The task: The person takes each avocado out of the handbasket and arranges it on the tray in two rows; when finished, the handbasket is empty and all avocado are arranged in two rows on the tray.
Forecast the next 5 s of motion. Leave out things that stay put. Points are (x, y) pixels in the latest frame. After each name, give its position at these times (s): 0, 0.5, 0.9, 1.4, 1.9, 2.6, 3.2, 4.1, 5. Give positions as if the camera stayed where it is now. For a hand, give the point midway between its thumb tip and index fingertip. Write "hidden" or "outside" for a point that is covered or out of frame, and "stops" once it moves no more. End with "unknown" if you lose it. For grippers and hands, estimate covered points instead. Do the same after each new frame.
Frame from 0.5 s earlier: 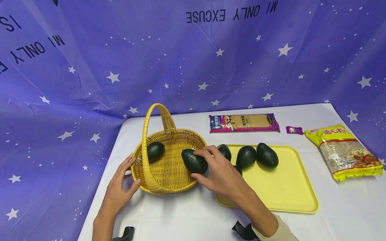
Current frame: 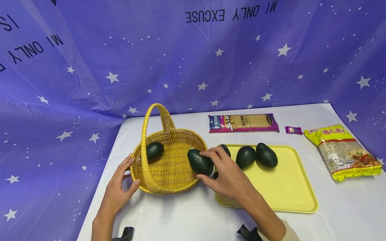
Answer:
dark green avocado: (200, 162) (206, 164) (211, 164) (218, 166) (230, 165) (242, 168) (250, 172) (253, 181) (252, 186)
right hand: (198, 166) (203, 168) (209, 169) (217, 170) (231, 168) (242, 172) (249, 176) (252, 185) (251, 189)

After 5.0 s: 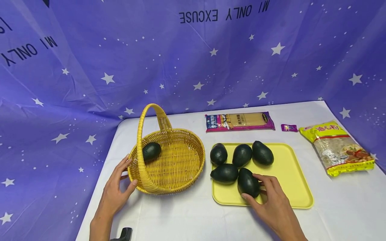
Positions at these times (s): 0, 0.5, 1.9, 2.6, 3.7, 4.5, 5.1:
right hand: (248, 187) (249, 186) (231, 173) (216, 168) (186, 166) (172, 165) (163, 164)

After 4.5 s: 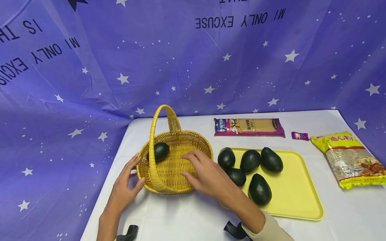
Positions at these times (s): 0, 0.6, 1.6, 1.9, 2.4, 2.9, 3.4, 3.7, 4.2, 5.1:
right hand: (181, 166) (171, 164) (161, 160) (159, 159) (157, 154) (155, 153) (156, 153) (156, 155) (157, 158) (160, 157)

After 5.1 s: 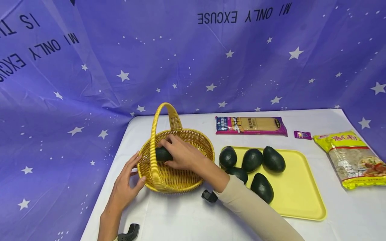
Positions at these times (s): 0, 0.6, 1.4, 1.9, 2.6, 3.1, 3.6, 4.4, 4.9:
dark green avocado: (163, 154) (170, 154) (181, 155) (193, 154) (210, 155) (223, 156) (236, 158) (262, 166) (280, 173)
right hand: (161, 156) (167, 155) (179, 157) (190, 156) (208, 157) (221, 158) (233, 159) (263, 166) (278, 172)

